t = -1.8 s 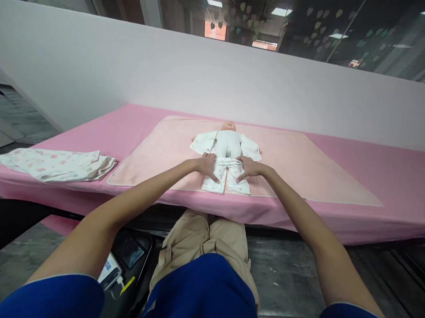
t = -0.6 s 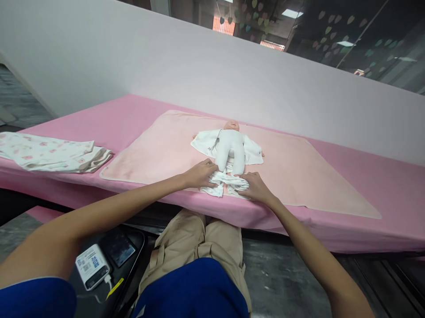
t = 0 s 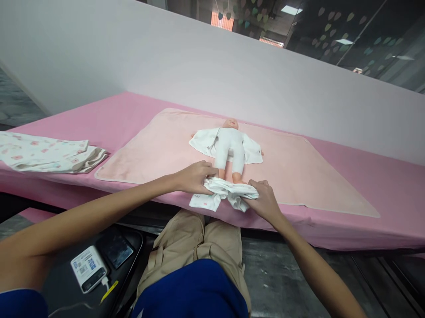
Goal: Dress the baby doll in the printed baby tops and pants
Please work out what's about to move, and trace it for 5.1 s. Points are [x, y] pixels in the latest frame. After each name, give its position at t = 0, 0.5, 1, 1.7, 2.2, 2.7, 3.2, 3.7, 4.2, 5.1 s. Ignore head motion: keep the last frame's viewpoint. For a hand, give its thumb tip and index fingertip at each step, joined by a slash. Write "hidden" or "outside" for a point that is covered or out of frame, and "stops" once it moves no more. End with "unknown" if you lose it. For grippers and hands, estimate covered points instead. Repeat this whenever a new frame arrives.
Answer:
white baby pants with green print: [226, 191] [240, 135] [257, 121] [258, 132] [254, 140] [260, 143] [260, 130] [253, 114] [159, 106] [86, 132]
left hand: [216, 194]/[210, 183] [267, 73]/[233, 94] [258, 64]/[243, 64] [267, 76]/[246, 75] [293, 80]/[284, 74] [333, 59]/[291, 75] [309, 82]/[291, 74] [308, 40]/[269, 49] [132, 46]/[122, 53] [67, 109]/[45, 116]
right hand: [237, 193]/[251, 198] [267, 147]/[270, 122] [304, 78]/[307, 71] [292, 108]/[293, 97] [283, 91]/[291, 88] [293, 74]/[301, 84] [283, 102]/[299, 72] [237, 174]/[233, 156] [178, 153]/[181, 149] [129, 148]/[128, 139]

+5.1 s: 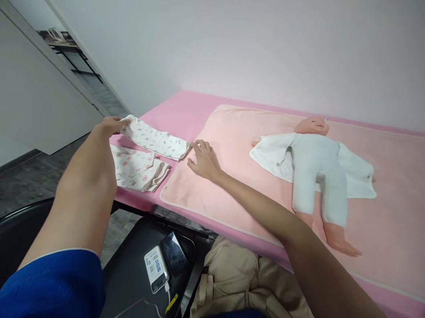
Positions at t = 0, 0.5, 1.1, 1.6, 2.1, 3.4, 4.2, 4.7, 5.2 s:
white baby top with green print: [279, 156] [279, 156] [279, 156] [276, 162] [273, 160] [280, 161] [266, 150] [333, 177] [329, 175]
baby doll: [319, 163] [319, 163] [319, 163] [315, 168] [312, 166] [326, 162] [314, 164] [309, 165] [309, 161]
left hand: [140, 119]/[126, 126] [146, 129]/[134, 134] [222, 118]/[215, 114] [292, 144]/[289, 137] [279, 141]/[283, 134] [281, 126]/[276, 120] unknown
right hand: [190, 159]/[188, 149] [186, 164]/[179, 159] [201, 175]/[195, 170] [297, 142]/[297, 136] [285, 145]/[293, 131] [325, 141]/[320, 135] [337, 157]/[333, 153] [342, 161]/[346, 155] [345, 164]/[347, 160]

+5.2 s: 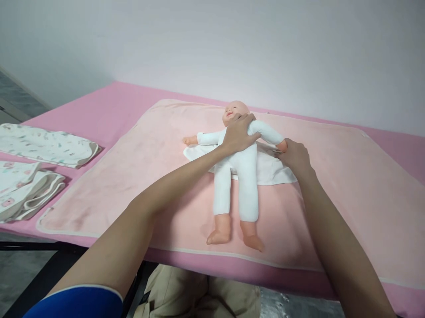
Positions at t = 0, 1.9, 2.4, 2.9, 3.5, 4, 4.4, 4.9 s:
white baby top with green print: [268, 166] [238, 155] [238, 155] [233, 154] [246, 155] [244, 153] [244, 165] [234, 182]
baby doll: [238, 155] [412, 175] [391, 184] [396, 185] stops
left hand: [257, 134]/[256, 126] [354, 152]/[339, 146] [337, 161]/[336, 157] [283, 168]/[286, 160] [201, 141]/[197, 145] [216, 175]/[216, 162] [205, 183]/[208, 174] [200, 169]/[202, 155]

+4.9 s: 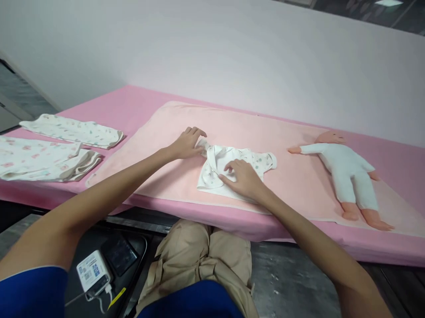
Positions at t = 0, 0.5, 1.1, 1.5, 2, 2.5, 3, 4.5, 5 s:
white baby top with green print: [229, 168] [230, 170] [234, 168] [233, 171] [233, 172] [230, 171] [230, 174] [243, 139] [256, 127]
left hand: [204, 149]/[205, 141] [199, 150]/[194, 143] [220, 141]/[220, 142] [217, 150]/[224, 152] [229, 148]/[230, 150] [214, 147]/[210, 146] [198, 146]/[195, 142] [230, 95]/[226, 95] [246, 55]/[237, 65]
right hand: [220, 176]/[227, 175] [230, 172]/[235, 177] [217, 173]/[227, 179] [231, 182]/[241, 192] [226, 187]/[238, 196] [225, 176]/[233, 171] [234, 155]/[235, 148] [279, 126]/[291, 130] [298, 95]/[310, 104]

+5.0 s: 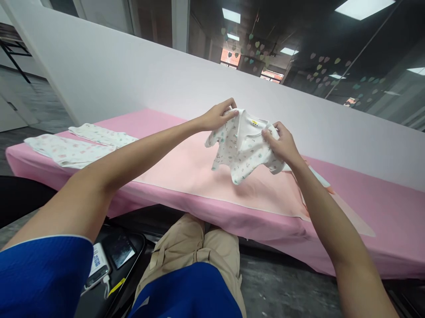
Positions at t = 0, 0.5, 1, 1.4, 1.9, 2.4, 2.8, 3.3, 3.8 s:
white baby top with green print: [244, 147] [236, 160] [238, 159] [237, 156] [238, 157] [241, 167] [239, 166] [240, 169] [243, 169]
left hand: [239, 113]/[235, 115] [241, 128]/[235, 128] [240, 123]/[233, 126] [239, 122]/[233, 125] [242, 123]/[233, 129] [256, 127]/[247, 136] [270, 137]/[256, 136] [276, 142]/[266, 133] [275, 136]/[272, 123]
right hand: [262, 131]/[269, 136] [257, 140]/[263, 148] [252, 147]/[255, 149] [254, 142]/[259, 147] [254, 141]/[256, 147] [254, 137]/[250, 142] [251, 144]/[247, 134] [260, 149]/[252, 139] [245, 166]/[243, 161]

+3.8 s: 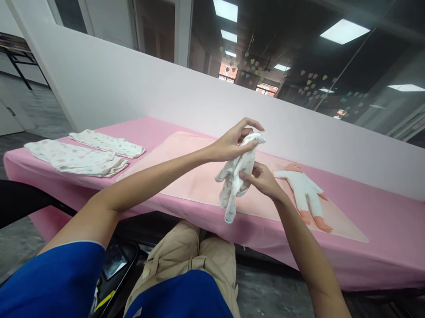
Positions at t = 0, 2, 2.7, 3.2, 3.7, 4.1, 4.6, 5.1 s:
white baby top with green print: [238, 174] [125, 133] [122, 150] [118, 145] stops
white baby top with pink print: [76, 158] [76, 158] [76, 158] [108, 149] [153, 135] [258, 214] [234, 242] [228, 176]
left hand: [264, 143]/[262, 132] [116, 124]/[115, 127] [125, 144]/[122, 140] unknown
right hand: [239, 170]/[238, 166] [134, 133]/[140, 139] [139, 154]/[135, 150] [176, 212]/[170, 208] [219, 217]/[216, 210] [244, 211]/[255, 189] [246, 226]/[245, 213] [250, 160]/[255, 159]

